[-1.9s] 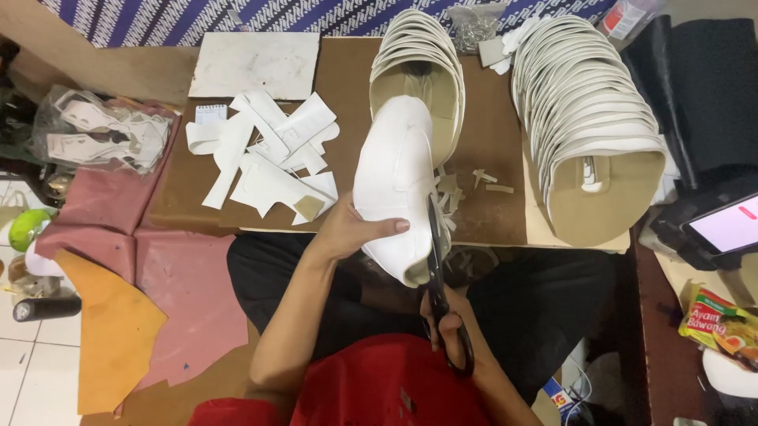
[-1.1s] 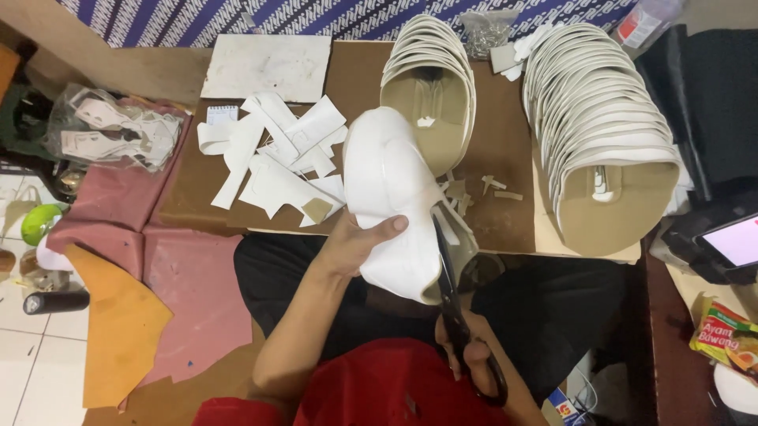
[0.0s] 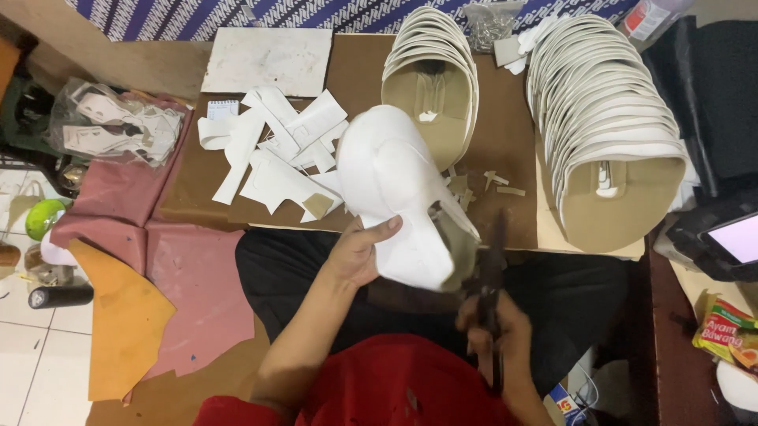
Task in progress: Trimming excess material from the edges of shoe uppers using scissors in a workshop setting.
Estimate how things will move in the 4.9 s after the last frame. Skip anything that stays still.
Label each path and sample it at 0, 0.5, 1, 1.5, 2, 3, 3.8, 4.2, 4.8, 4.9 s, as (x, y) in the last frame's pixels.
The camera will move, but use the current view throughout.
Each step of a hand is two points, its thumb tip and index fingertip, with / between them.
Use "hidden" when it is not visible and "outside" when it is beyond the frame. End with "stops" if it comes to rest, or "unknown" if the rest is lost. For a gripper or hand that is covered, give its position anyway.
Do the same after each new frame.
large black scissors: (490, 302) (472, 224) (494, 231) (471, 212) (456, 268) (458, 289) (461, 286) (459, 285) (500, 198) (498, 198)
white shoe upper: (400, 199) (410, 226) (393, 240) (407, 252) (402, 244) (408, 239) (411, 245) stops
left hand: (399, 223)/(411, 196) (412, 243)/(423, 213) (376, 234)/(388, 198) (409, 247)/(418, 217) (393, 232)/(402, 199) (418, 236)/(423, 207) (422, 239)/(428, 213) (423, 239)/(428, 215) (388, 220)/(393, 194) (392, 224)/(397, 198)
right hand: (472, 334)/(466, 317) (446, 249)/(472, 239) (457, 246)/(476, 231) (445, 236)/(470, 227) (454, 294)/(442, 289) (468, 305)/(431, 253) (467, 312)/(432, 305) (451, 291)/(439, 296) (492, 215)/(518, 205) (485, 214)/(512, 208)

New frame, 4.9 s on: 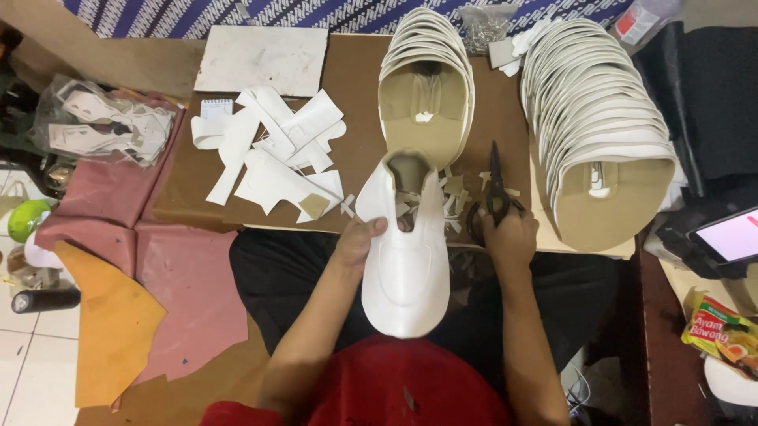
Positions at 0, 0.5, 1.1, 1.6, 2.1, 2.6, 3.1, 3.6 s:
white shoe upper: (404, 246) (435, 241) (429, 199) (582, 236) (610, 193) (611, 192) (611, 202) (611, 202)
white shoe upper: (424, 112) (424, 112) (424, 112) (424, 112) (424, 112) (424, 112) (426, 111) (406, 99)
left hand: (391, 223)/(395, 196) (396, 212)/(418, 212) (408, 196)/(407, 187) (528, 240)/(531, 232) (557, 181)/(551, 183) (514, 169)/(509, 166) (479, 84)/(443, 80) (425, 103)/(423, 102)
right hand: (482, 213)/(508, 207) (487, 204)/(466, 201) (467, 204)/(516, 181) (612, 241)/(626, 234) (636, 183)/(662, 183) (626, 192)/(685, 179) (485, 223)/(514, 205) (490, 227)/(500, 224)

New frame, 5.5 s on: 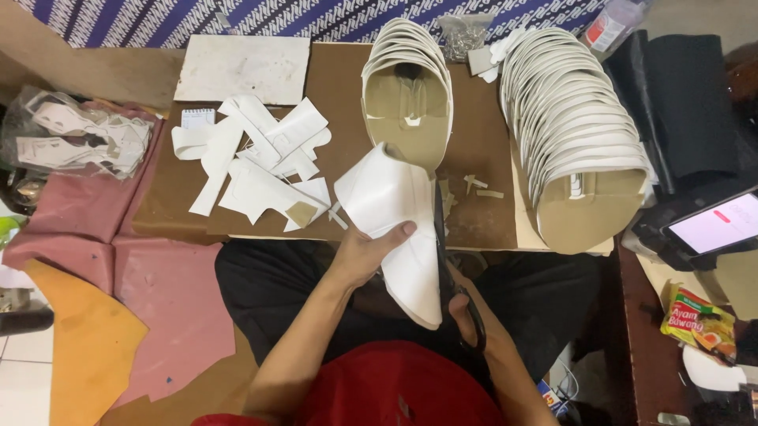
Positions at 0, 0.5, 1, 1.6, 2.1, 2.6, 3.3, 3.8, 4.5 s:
large black scissors: (448, 272) (455, 273) (453, 283) (449, 280) (502, 237) (475, 228) (490, 226) (442, 309) (443, 303)
white shoe upper: (394, 231) (400, 238) (402, 241) (402, 237) (399, 204) (409, 254) (391, 208) (358, 186) (386, 201)
left hand: (410, 227)/(402, 188) (416, 232)/(414, 199) (416, 233)/(417, 206) (416, 231)/(417, 208) (398, 257)/(400, 235) (399, 280)/(411, 284) (418, 249)/(397, 207) (374, 226)/(370, 185) (396, 242)/(396, 214)
right hand: (447, 292)/(426, 247) (472, 282)/(438, 272) (456, 305)/(420, 256) (447, 306)/(416, 291) (485, 242)/(471, 245) (433, 240)/(449, 241) (426, 247)/(461, 238) (436, 328)/(423, 316) (457, 330)/(421, 318)

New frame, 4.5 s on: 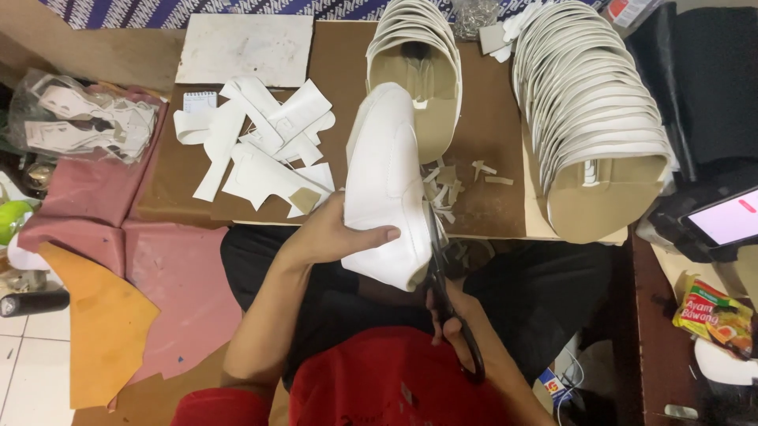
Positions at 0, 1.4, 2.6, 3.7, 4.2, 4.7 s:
large black scissors: (443, 296) (451, 315) (504, 239) (497, 175) stops
white shoe upper: (386, 189) (390, 201) (386, 187) (422, 191) (430, 185) (447, 227)
left hand: (396, 233)/(397, 203) (400, 235)/(410, 198) (369, 208)/(388, 189) (398, 197)/(398, 181) (406, 197)/(402, 183) (416, 197)/(436, 203)
right hand: (456, 324)/(422, 308) (465, 344)/(442, 347) (462, 264)/(478, 250) (463, 190)/(455, 185) (471, 193)/(464, 189) (489, 208)/(516, 174)

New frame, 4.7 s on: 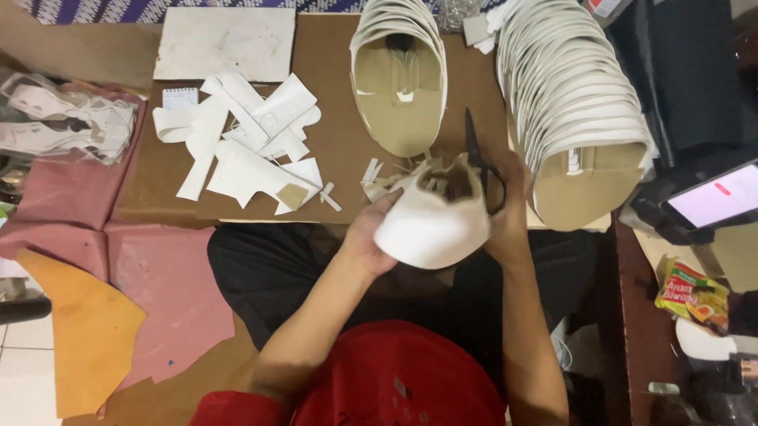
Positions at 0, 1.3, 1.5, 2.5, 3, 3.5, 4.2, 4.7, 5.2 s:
large black scissors: (478, 163) (478, 163) (478, 163) (480, 157) (484, 174) (470, 182) (424, 252) (434, 255) (440, 259)
white shoe upper: (435, 215) (595, 174) (593, 175) (593, 185) stops
white shoe upper: (398, 92) (398, 92) (398, 92) (403, 80) (364, 139) (387, 225) (363, 207) (373, 216) (378, 219)
left hand: (403, 186)/(423, 191) (562, 155)/(542, 155) (564, 162)/(540, 160) (447, 80)/(423, 68) (317, 135)/(342, 114) (365, 205)/(371, 176) (385, 200)/(372, 157) (404, 208)/(388, 175) (400, 210)/(391, 175)
right hand: (476, 194)/(501, 159) (634, 148)/(638, 154) (623, 152)/(659, 145) (471, 193)/(493, 177) (459, 197)/(467, 191) (439, 212)/(449, 207) (417, 275)/(404, 255) (465, 252)/(419, 243) (445, 290)/(417, 238)

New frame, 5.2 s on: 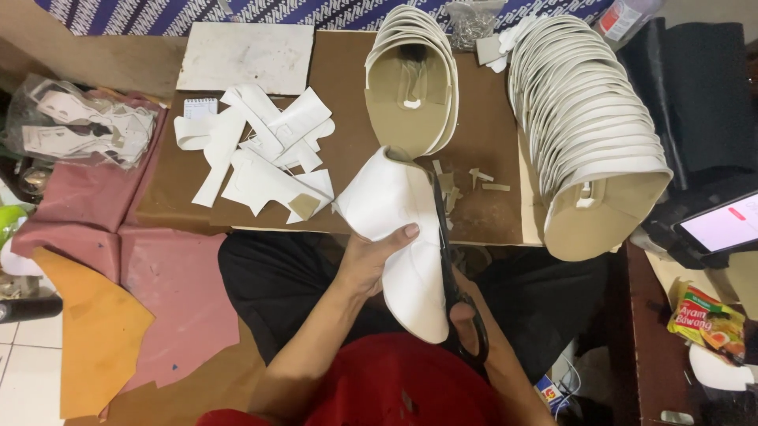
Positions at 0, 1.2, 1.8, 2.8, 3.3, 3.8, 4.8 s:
large black scissors: (454, 280) (504, 209) (471, 217) (439, 295) (441, 297) (443, 302) (485, 189)
white shoe upper: (397, 240) (422, 237) (388, 180) (384, 189) (388, 192) (389, 197) (388, 190)
left hand: (414, 229)/(406, 193) (413, 282)/(418, 264) (382, 236)/(389, 198) (393, 234)/(396, 186) (397, 236)/(401, 190) (399, 237)/(405, 193) (349, 186)/(359, 202)
right hand: (456, 310)/(428, 256) (477, 214)/(474, 214) (433, 255)/(458, 240) (461, 323)/(417, 310) (462, 330)/(429, 328) (453, 337)/(437, 338) (477, 212)/(500, 201)

